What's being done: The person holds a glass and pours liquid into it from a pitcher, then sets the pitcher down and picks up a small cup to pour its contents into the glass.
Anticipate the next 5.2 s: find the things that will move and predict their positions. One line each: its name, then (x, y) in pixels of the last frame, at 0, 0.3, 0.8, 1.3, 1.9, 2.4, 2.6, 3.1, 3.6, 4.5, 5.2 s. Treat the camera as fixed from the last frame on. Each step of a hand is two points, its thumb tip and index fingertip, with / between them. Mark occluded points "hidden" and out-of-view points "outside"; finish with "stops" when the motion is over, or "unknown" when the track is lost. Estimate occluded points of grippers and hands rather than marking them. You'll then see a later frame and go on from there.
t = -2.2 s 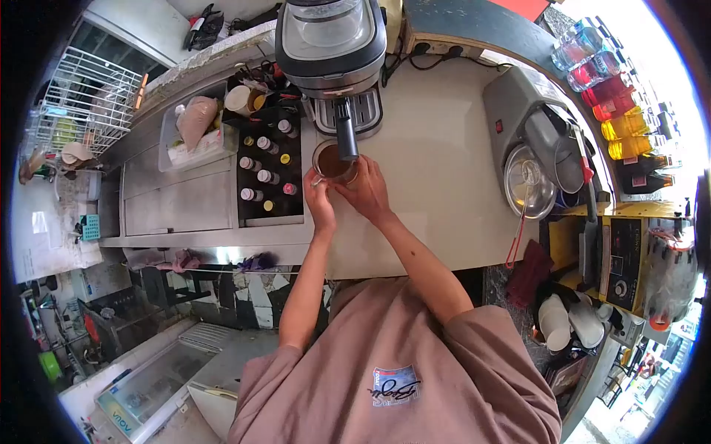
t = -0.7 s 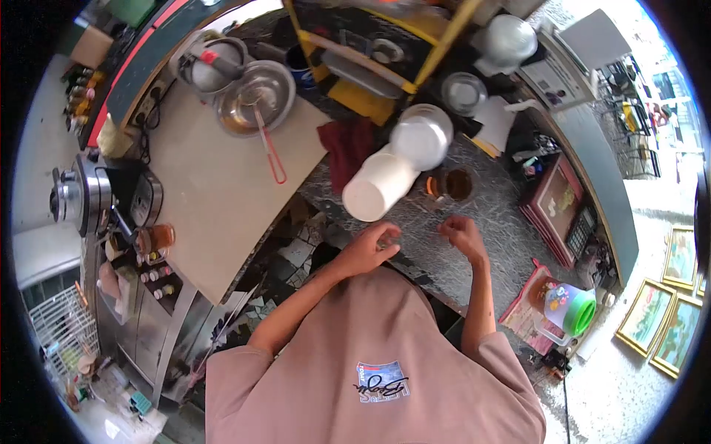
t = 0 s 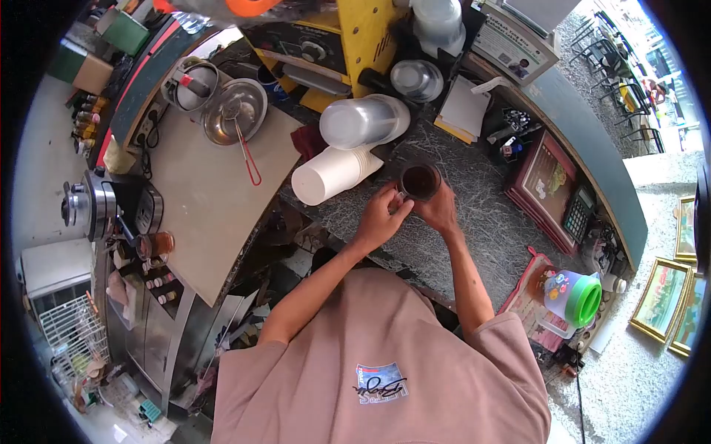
glass mug of tea: (420, 183) (392, 217) (291, 243) (205, 254) (180, 270) stops
left hand: (411, 204)/(399, 207) (377, 241)/(366, 242) (277, 271)/(271, 271) (203, 276)/(200, 283) (181, 283)/(181, 298) (180, 285)/(181, 300) (179, 285)/(180, 299) (180, 286)/(180, 298) (179, 290)/(175, 296) (159, 262)/(157, 253) (159, 258)/(158, 249)
right hand: (408, 196)/(421, 169) (378, 229)/(388, 202) (279, 260)/(281, 225) (200, 270)/(189, 242) (186, 280)/(171, 259) (183, 283)/(168, 261) (183, 283)/(167, 262) (183, 283)/(167, 261) stops

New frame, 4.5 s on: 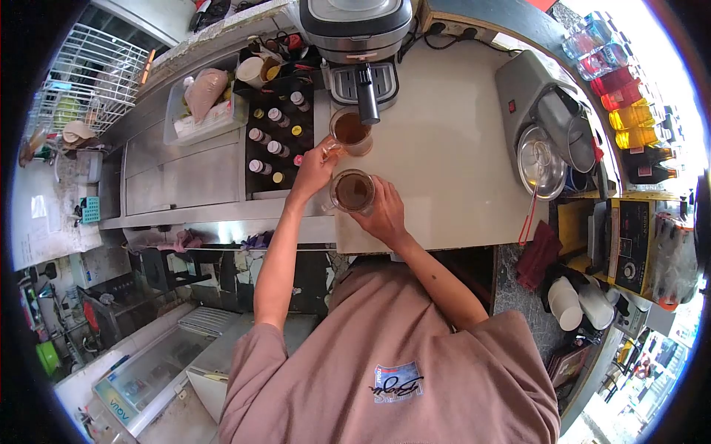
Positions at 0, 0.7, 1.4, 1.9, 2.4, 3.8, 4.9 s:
clear glass mug: hidden hidden hidden hidden hidden outside (535, 351)
left hand: (337, 155)/(342, 141) (339, 149)/(345, 136) (318, 214)/(316, 210) (443, 258)/(435, 254) (514, 335)/(510, 328) (515, 371)/(515, 367) (534, 373)/(553, 357)
right hand: (353, 209)/(369, 176) (353, 207)/(372, 177) (350, 208)/(375, 176) (444, 247)/(467, 229) (517, 351)/(514, 350) outside (532, 365)/(534, 348)

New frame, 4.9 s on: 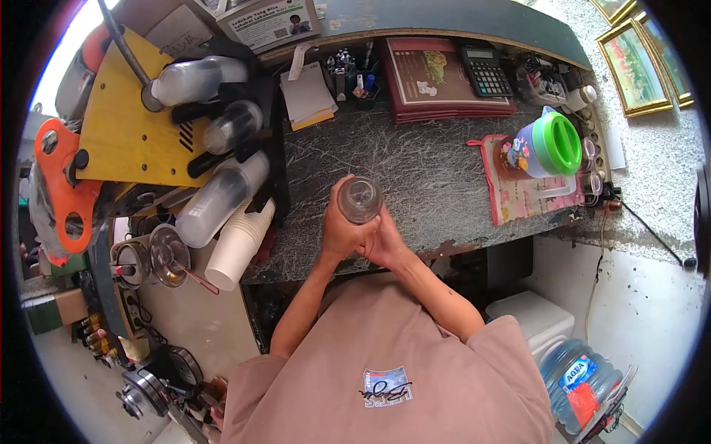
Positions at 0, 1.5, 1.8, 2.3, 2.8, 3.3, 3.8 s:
clear glass mug: (360, 200) (356, 180) (357, 180) (359, 178) (363, 176) stops
plastic pitcher with green lid: (542, 149) (540, 147) (536, 145) (501, 151) (440, 161) (420, 168) (412, 168)
left hand: (378, 219)/(355, 179) (367, 205)/(373, 207) (368, 207)/(375, 214) (365, 205)/(368, 215) stops
right hand: (386, 195)/(353, 205) (576, 167)/(563, 172) (577, 163)/(568, 165) (552, 158)/(542, 176) (471, 158)/(484, 178) (431, 167)/(451, 175) (411, 166)/(431, 167)

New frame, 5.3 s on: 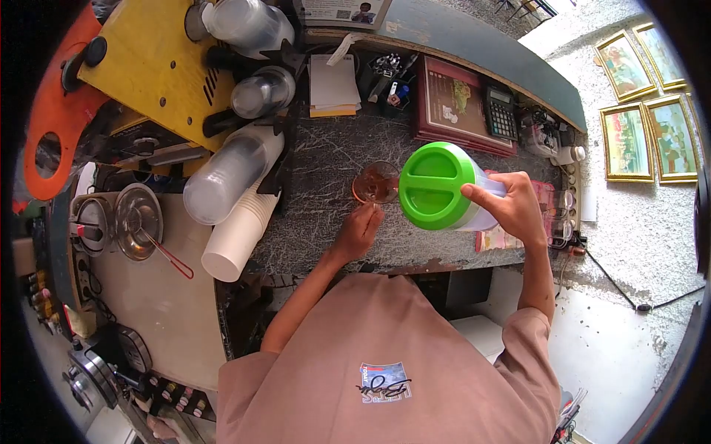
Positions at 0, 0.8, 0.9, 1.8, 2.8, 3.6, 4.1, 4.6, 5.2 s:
plastic pitcher with green lid: (446, 188) (447, 187) (446, 187) (446, 188) (447, 188) (443, 191) (453, 191) (521, 192) (529, 184)
right hand: (465, 191)/(473, 194) (466, 190)/(474, 194) (466, 191)/(475, 193) (465, 191)/(472, 192) (468, 191)/(477, 194) (467, 194)/(475, 198) (498, 192)/(492, 217) (559, 225)/(546, 219) (557, 214)/(543, 210)

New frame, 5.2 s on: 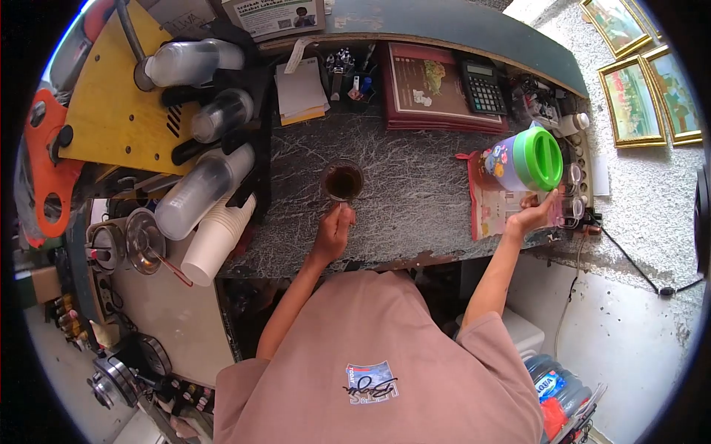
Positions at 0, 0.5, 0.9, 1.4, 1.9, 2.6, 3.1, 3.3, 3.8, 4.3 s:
clear glass mug: (343, 183) (343, 181) (338, 180) (289, 174) (283, 174) stops
clear glass mug: (573, 209) (573, 209) (573, 209) (573, 209) (573, 209) (573, 209) (577, 212) (570, 237) (447, 235) (374, 204)
left hand: (346, 209)/(349, 218) (347, 210)/(351, 212) (337, 207)/(341, 204) (289, 201)/(297, 205) (282, 199)/(289, 197) (372, 231)/(372, 229) (392, 232)/(392, 230) (395, 233)/(395, 231) (447, 271)/(432, 214) (391, 217)/(361, 186)
right hand: (555, 191)/(539, 189) (378, 202)/(393, 181) (333, 198)/(338, 167) (289, 192)/(294, 160) (294, 196)/(304, 158) (561, 216)/(566, 216) (568, 206)/(584, 205) (566, 230)/(581, 229) (481, 231)/(461, 222) (408, 204)/(400, 200)

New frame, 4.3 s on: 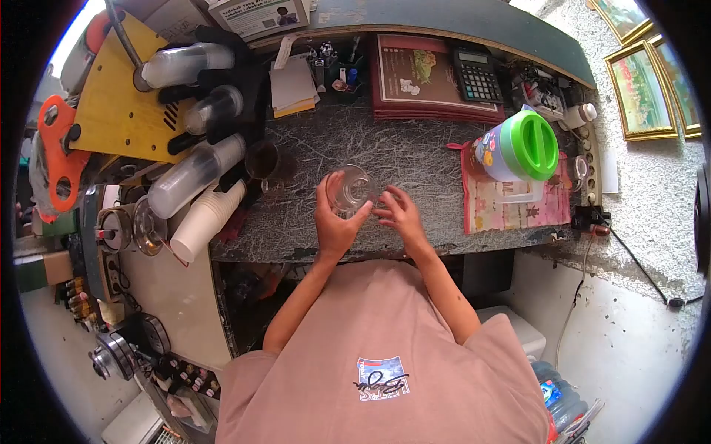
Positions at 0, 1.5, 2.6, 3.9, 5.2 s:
clear glass mug: (350, 191) (348, 175) stops
plastic pitcher with green lid: (515, 149) (464, 155) (407, 165) stops
left hand: (367, 204)/(336, 173) (354, 204)/(356, 207) stops
right hand: (388, 192)/(384, 189) (495, 158)/(506, 186) (391, 171)/(419, 167) stops

